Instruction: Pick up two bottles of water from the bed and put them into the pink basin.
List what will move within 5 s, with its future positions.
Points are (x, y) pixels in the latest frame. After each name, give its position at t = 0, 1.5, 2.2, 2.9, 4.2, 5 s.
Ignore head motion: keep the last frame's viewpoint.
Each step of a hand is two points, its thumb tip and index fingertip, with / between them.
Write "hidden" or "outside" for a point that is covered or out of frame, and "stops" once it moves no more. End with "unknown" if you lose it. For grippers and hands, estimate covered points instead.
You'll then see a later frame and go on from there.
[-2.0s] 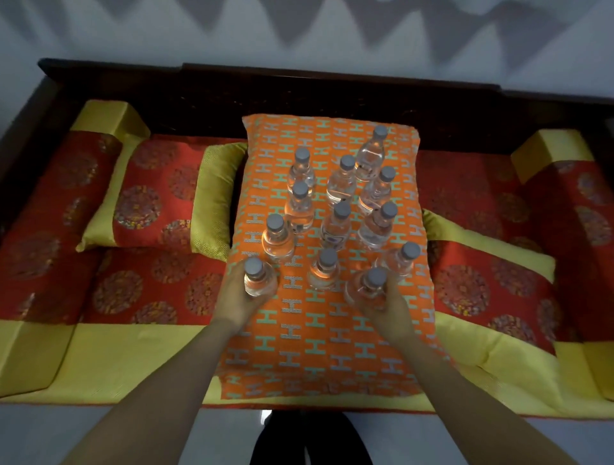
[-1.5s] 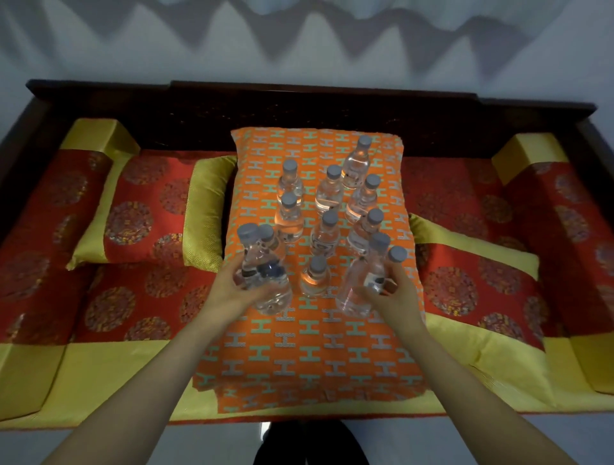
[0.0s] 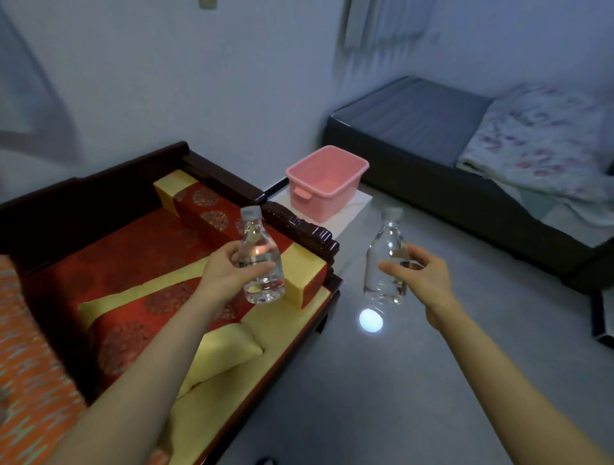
clear water bottle with gray cap: (259, 257) (348, 143) (325, 162) (317, 179) (322, 165) (324, 167)
clear water bottle with gray cap: (387, 259) (398, 125) (344, 153) (333, 169) (331, 160) (331, 163)
left hand: (271, 271)/(258, 250) (359, 147)/(343, 140) (335, 164)/(319, 160) (324, 181)/(313, 176) (325, 166)/(322, 160) (326, 169)/(323, 162)
right hand: (379, 267)/(393, 248) (396, 130)/(398, 120) (344, 156)/(342, 150) (332, 174)/(331, 167) (332, 158)/(332, 159) (336, 160)/(329, 162)

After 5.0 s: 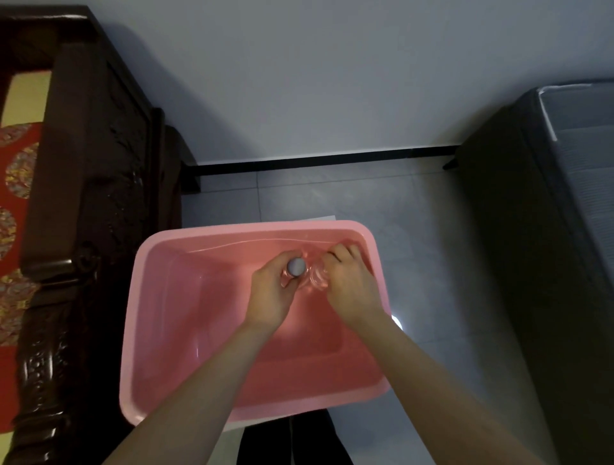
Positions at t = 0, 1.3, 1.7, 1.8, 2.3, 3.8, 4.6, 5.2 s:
clear water bottle with gray cap: (321, 273) hidden hidden hidden hidden hidden hidden (332, 266)

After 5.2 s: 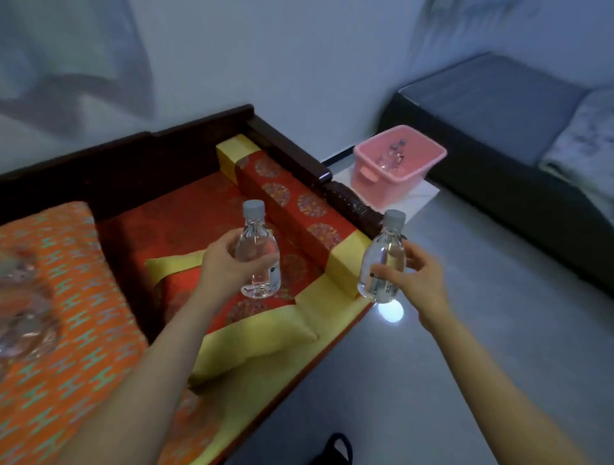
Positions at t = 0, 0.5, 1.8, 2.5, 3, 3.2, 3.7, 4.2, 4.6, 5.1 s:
clear water bottle with gray cap: (257, 251) (393, 203) (435, 140) (391, 161) (381, 169) (380, 169) (382, 163) (384, 162) stops
clear water bottle with gray cap: (384, 259) (503, 213) (501, 109) (421, 144) (411, 158) (410, 157) (414, 151) (419, 148) (423, 143) (454, 111)
left hand: (276, 259)/(263, 236) (415, 208)/(403, 192) (456, 132)/(434, 130) (408, 154)/(389, 153) (395, 164)/(382, 158) (394, 165)/(380, 159) (393, 156)/(383, 149) (392, 154)/(386, 148) (397, 151)/(387, 145) (405, 85)/(392, 80)
right hand: (371, 271)/(386, 245) (492, 219)/(507, 200) (494, 121)/(497, 106) (416, 151)/(413, 144) (409, 163)/(408, 156) (408, 162)/(407, 156) (414, 152)/(409, 151) (420, 148)/(416, 148) (419, 142)/(413, 141) (426, 75)/(420, 68)

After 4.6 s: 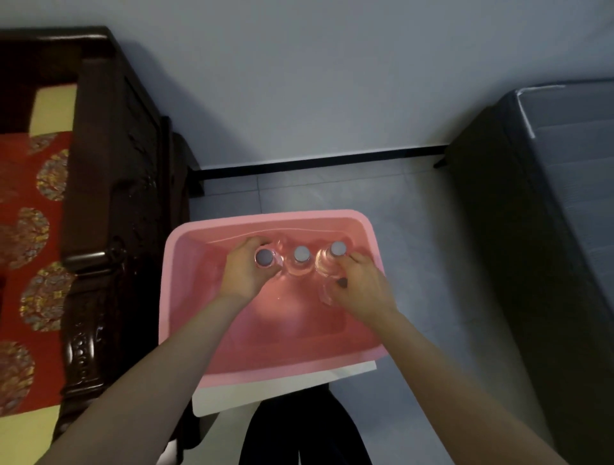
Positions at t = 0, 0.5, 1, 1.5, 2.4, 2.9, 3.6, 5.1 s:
left hand: (277, 267)/(270, 243) (140, 178)/(97, 131) unknown
right hand: (335, 278)/(333, 260) (313, 156)/(328, 109) unknown

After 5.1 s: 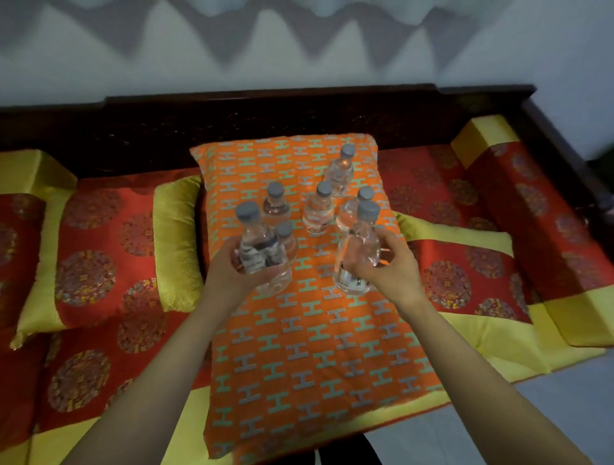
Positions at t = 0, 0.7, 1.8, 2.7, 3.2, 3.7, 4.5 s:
clear water bottle with gray cap: (262, 249) (540, 301) outside outside outside outside outside
clear water bottle with gray cap: (358, 249) outside outside outside outside outside outside
left hand: (283, 269)/(262, 240) (558, 340)/(530, 290) outside outside outside outside outside
right hand: (346, 263)/(363, 232) outside outside outside outside outside outside

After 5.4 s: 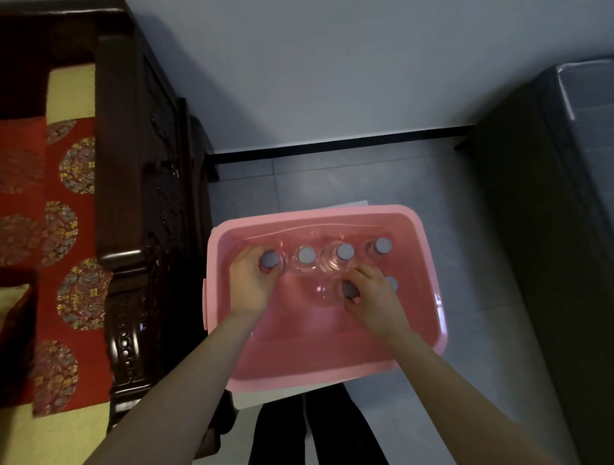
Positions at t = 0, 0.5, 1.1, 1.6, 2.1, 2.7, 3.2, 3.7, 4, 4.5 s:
clear water bottle with gray cap: (271, 263) (271, 282) hidden hidden hidden hidden hidden hidden hidden hidden
left hand: (281, 263)/(278, 247) (284, 210)/(267, 178) unknown
right hand: (352, 300)/(345, 284) (387, 195)/(396, 167) unknown

